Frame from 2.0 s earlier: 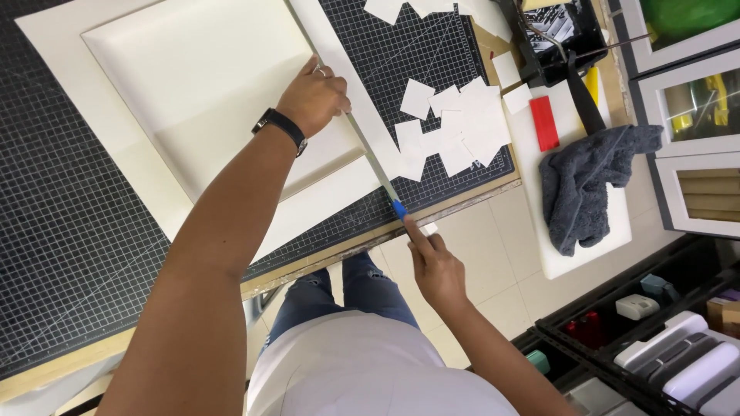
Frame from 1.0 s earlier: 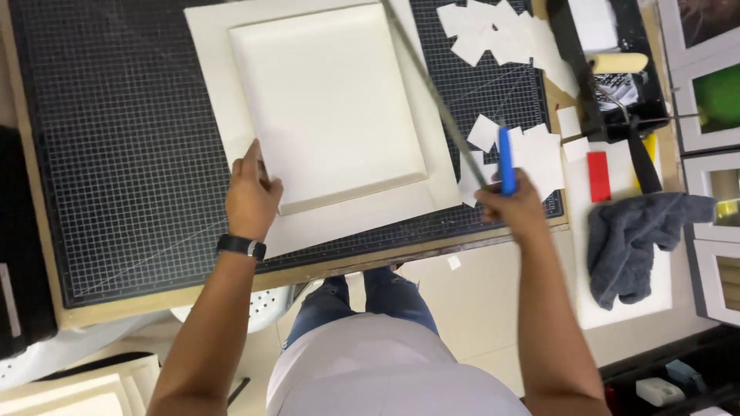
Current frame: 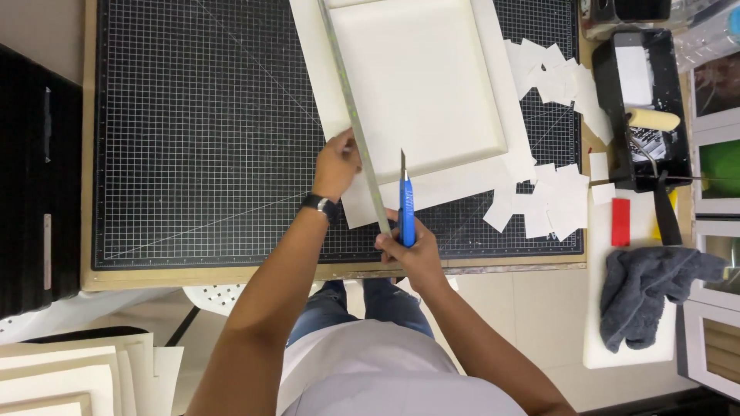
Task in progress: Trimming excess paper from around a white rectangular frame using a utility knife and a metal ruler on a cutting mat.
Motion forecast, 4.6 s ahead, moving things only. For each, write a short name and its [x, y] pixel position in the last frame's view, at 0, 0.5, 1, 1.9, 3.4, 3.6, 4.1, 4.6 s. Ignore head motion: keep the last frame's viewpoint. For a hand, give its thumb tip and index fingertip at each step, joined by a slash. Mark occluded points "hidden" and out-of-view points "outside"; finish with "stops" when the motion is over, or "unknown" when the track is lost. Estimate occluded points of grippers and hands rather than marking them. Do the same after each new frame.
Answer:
blue utility knife: [406, 203] [390, 214] [397, 214] [398, 222] [389, 228] [388, 227] [389, 228] [384, 224]
left hand: [361, 144]/[358, 128] [360, 153]/[352, 126] [363, 176]/[350, 127] stops
right hand: [376, 236]/[386, 213] [376, 245]/[387, 235] [383, 244]/[400, 233] [391, 237]/[397, 234] [392, 252]/[394, 213] [391, 252]/[394, 213] [390, 252]/[393, 212] [390, 251]/[390, 207]

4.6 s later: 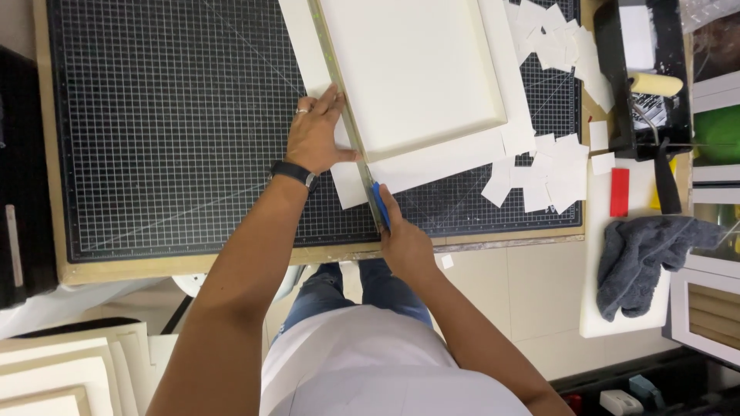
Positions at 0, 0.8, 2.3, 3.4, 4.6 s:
white rectangular frame with paper backing: [410, 58] [410, 58] [337, 90] [332, 85] [328, 83]
L-shaped metal ruler: [343, 98] [341, 94] [478, 92] [450, 110] [424, 140]
blue utility knife: [379, 203] [396, 189] [522, 213] [475, 208] [460, 210]
left hand: [359, 158]/[340, 98] [377, 235]/[364, 207] [394, 204]/[384, 199] [448, 109]/[452, 111] [429, 193]/[436, 173]
right hand: [387, 232]/[385, 185] [388, 212]/[396, 199] [490, 247]/[496, 211] [449, 232]/[459, 207] [453, 231]/[472, 199]

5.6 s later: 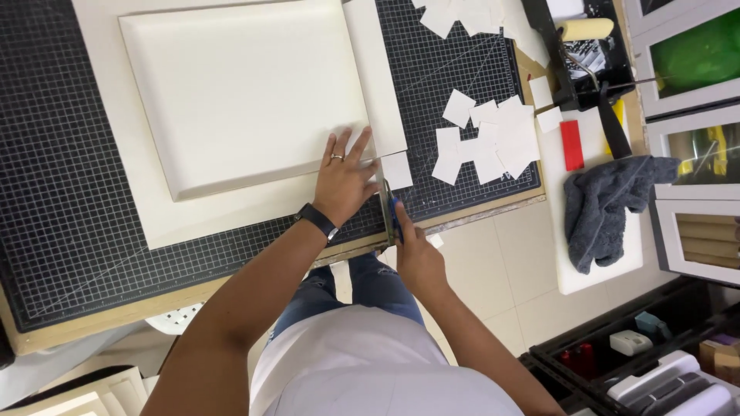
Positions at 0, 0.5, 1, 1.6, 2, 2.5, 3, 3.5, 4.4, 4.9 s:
white rectangular frame with paper backing: [249, 97] [249, 97] [249, 97] [249, 97] [249, 97] [249, 97] [249, 97] [249, 97] [249, 97] [235, 127]
L-shaped metal ruler: [371, 133] [371, 133] [371, 133] [371, 133] [371, 133] [371, 133] [371, 133] [371, 133] [371, 133] [374, 102]
blue utility knife: [393, 214] [425, 210] [437, 97] outside outside outside [355, 5] [351, 24] [430, 151] [426, 203]
small white paper square: [397, 171] [410, 170] [430, 169] [430, 169] [430, 169] [430, 169] [430, 169] hidden hidden hidden
left hand: [380, 186]/[378, 165] [378, 187]/[378, 164] [349, 59]/[338, 19] [331, 16]/[327, 10] [332, 13]/[327, 8] [331, 15]/[333, 6] [331, 17]/[329, 12] [331, 12]/[334, 7] [313, 23]/outside [235, 230]/[238, 213]
right hand: [399, 243]/[400, 205] [421, 235]/[430, 198] [419, 126]/[433, 112] [371, 37]/[376, 15] [362, 24]/[367, 6] [367, 23]/outside [355, 34]/outside [353, 54]/[358, 9] [412, 164]/[423, 165] [408, 225]/[429, 224]

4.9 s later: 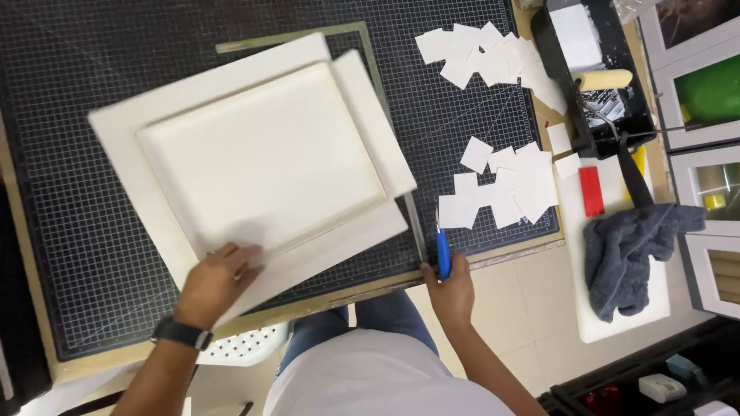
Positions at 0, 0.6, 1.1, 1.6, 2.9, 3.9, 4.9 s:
white rectangular frame with paper backing: [264, 171] [255, 179] [294, 144] [292, 130] stops
L-shaped metal ruler: [394, 144] [406, 111] [385, 114] [385, 135] stops
blue utility knife: [443, 248] [474, 203] [437, 217] [426, 232] [433, 245] [411, 259] [405, 248]
left hand: [258, 272]/[262, 254] [359, 220]/[342, 181] [396, 179]/[375, 146] [383, 161]/[386, 129] [386, 183]/[391, 179] stops
right hand: [424, 269]/[445, 270] [446, 227]/[452, 215] [423, 237]/[425, 225] [407, 256]/[422, 238] [417, 260]/[431, 252] [406, 271]/[413, 240] [406, 269]/[407, 234]

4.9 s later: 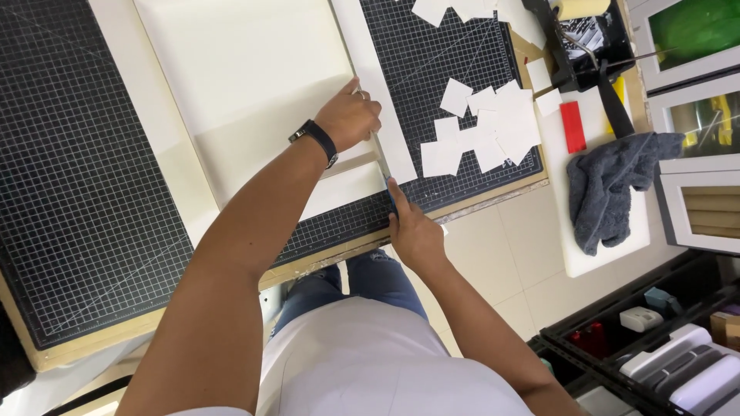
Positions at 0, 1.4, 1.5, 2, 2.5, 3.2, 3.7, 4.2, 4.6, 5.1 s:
white rectangular frame with paper backing: [254, 79] [266, 82] [263, 88] [243, 137] [269, 106] [310, 59] stops
L-shaped metal ruler: [357, 87] [365, 80] [366, 83] [370, 101] [309, 83] [245, 116] [260, 117] stops
blue utility knife: [391, 196] [413, 188] [417, 192] [433, 205] [392, 192] [339, 209] [338, 203] [343, 205] [350, 204] [335, 222]
left hand: [367, 135]/[371, 130] [214, 175]/[185, 137] [213, 179]/[187, 143] [201, 229]/[172, 195] [262, 202]/[227, 170] [294, 153]/[269, 128] [275, 152]/[257, 132] [294, 174]/[260, 132] stops
right hand: [394, 218]/[392, 182] [404, 211]/[420, 203] [408, 216]/[425, 208] [414, 232]/[424, 207] [368, 235]/[370, 197] [321, 249]/[324, 215] [324, 236]/[333, 212] [331, 240]/[346, 224] [332, 236]/[351, 219] [345, 241]/[336, 205]

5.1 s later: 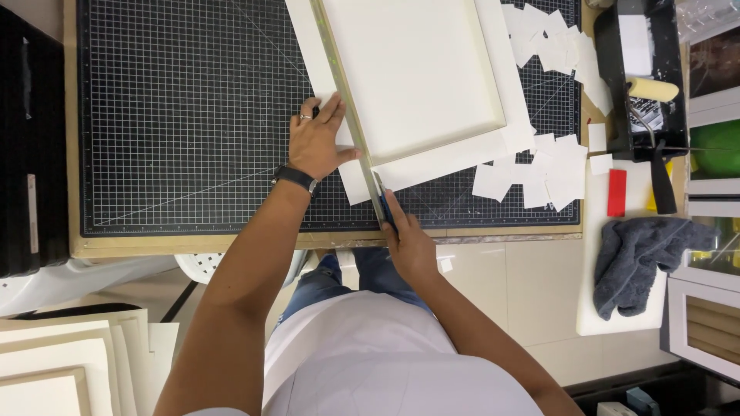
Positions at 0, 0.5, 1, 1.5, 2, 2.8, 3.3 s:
white rectangular frame with paper backing: [410, 58] [410, 58] [410, 58] [410, 58] [410, 58] [410, 58] [357, 96]
L-shaped metal ruler: [346, 95] [346, 95] [346, 95] [346, 95] [347, 95] [346, 73] [432, 88]
blue utility knife: [385, 206] [381, 203] [378, 197] [388, 223] [397, 190] [406, 175] [480, 199]
left hand: [360, 154]/[342, 106] [360, 154]/[341, 106] [360, 154]/[341, 106] [358, 153]/[341, 105] [371, 219]/[362, 193] [338, 161]/[359, 151] [383, 203]/[378, 197]
right hand: [387, 226]/[391, 191] [384, 224]/[387, 187] [382, 223]/[383, 186] [392, 250]/[390, 213] [382, 212]/[395, 200] [377, 206]/[378, 171] [450, 229]/[453, 192]

